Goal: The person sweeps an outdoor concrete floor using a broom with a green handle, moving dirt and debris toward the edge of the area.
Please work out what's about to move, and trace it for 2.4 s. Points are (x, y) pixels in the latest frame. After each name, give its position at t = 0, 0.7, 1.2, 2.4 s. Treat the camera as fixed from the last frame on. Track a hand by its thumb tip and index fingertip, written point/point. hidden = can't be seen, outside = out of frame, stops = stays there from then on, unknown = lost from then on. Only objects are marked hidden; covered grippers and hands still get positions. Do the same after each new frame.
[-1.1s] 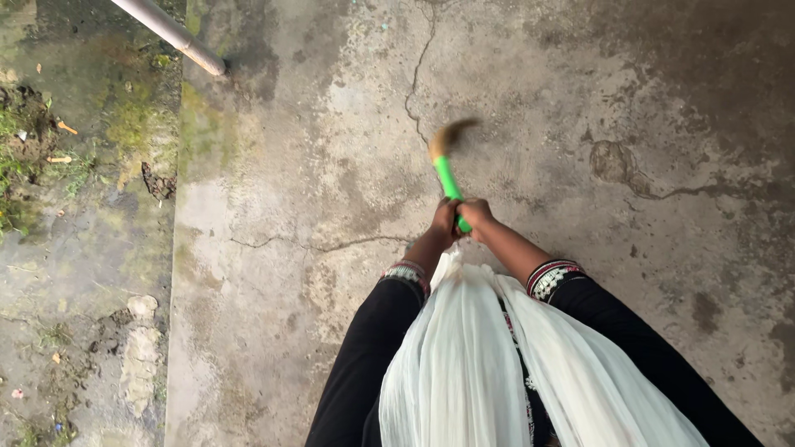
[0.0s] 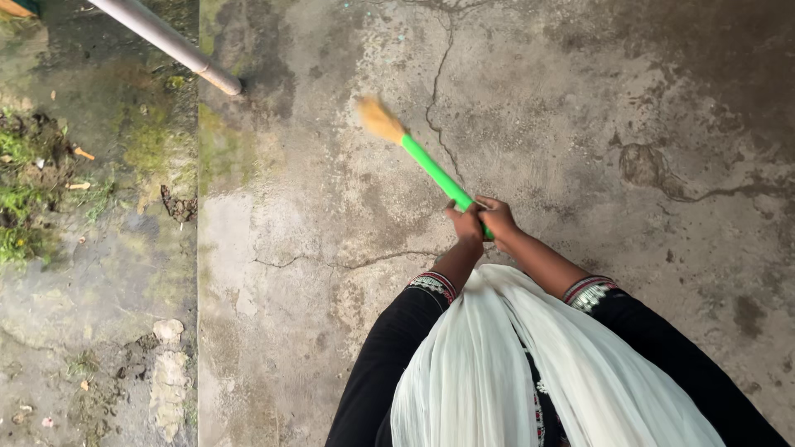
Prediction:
grass broom with green handle: (421, 156) (427, 133) (513, 77) (446, 14)
left hand: (476, 205)/(454, 200) (474, 167)/(455, 165) (511, 117)/(509, 112) (496, 37)/(483, 45)
right hand: (476, 214)/(474, 199) (473, 176)/(470, 165) (511, 124)/(505, 123) (496, 42)/(490, 42)

